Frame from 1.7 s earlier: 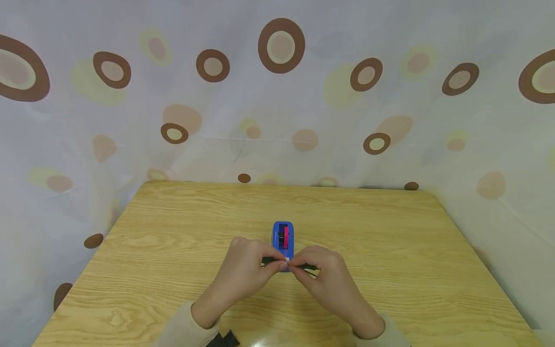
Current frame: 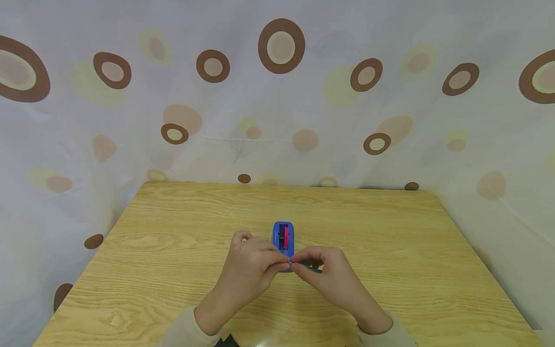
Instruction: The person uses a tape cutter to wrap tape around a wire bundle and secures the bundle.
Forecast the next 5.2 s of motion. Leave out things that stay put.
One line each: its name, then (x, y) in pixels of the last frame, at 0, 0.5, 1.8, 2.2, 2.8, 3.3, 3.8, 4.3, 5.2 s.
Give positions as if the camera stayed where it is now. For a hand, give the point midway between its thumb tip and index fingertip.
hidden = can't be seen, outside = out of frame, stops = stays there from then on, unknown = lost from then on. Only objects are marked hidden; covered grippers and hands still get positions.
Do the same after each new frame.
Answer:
green wire bundle: (290, 264) (291, 265) (290, 266) (291, 267) (291, 269) (290, 275) (288, 285) (286, 292) (283, 307)
left hand: (295, 262) (295, 263) (295, 263) (296, 264) (295, 266) (291, 274) (286, 282) (284, 289) (281, 302)
right hand: (295, 262) (297, 265) (295, 265) (296, 264) (299, 269) (300, 274) (300, 284) (300, 291) (297, 305)

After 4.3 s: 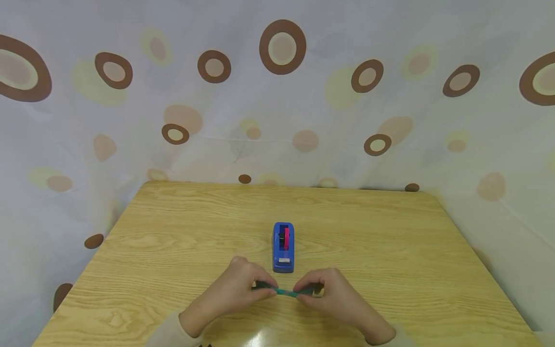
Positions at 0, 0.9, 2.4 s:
green wire bundle: (286, 293) (283, 307) (280, 314)
left hand: (284, 289) (282, 302) (277, 311)
right hand: (300, 291) (297, 305) (296, 310)

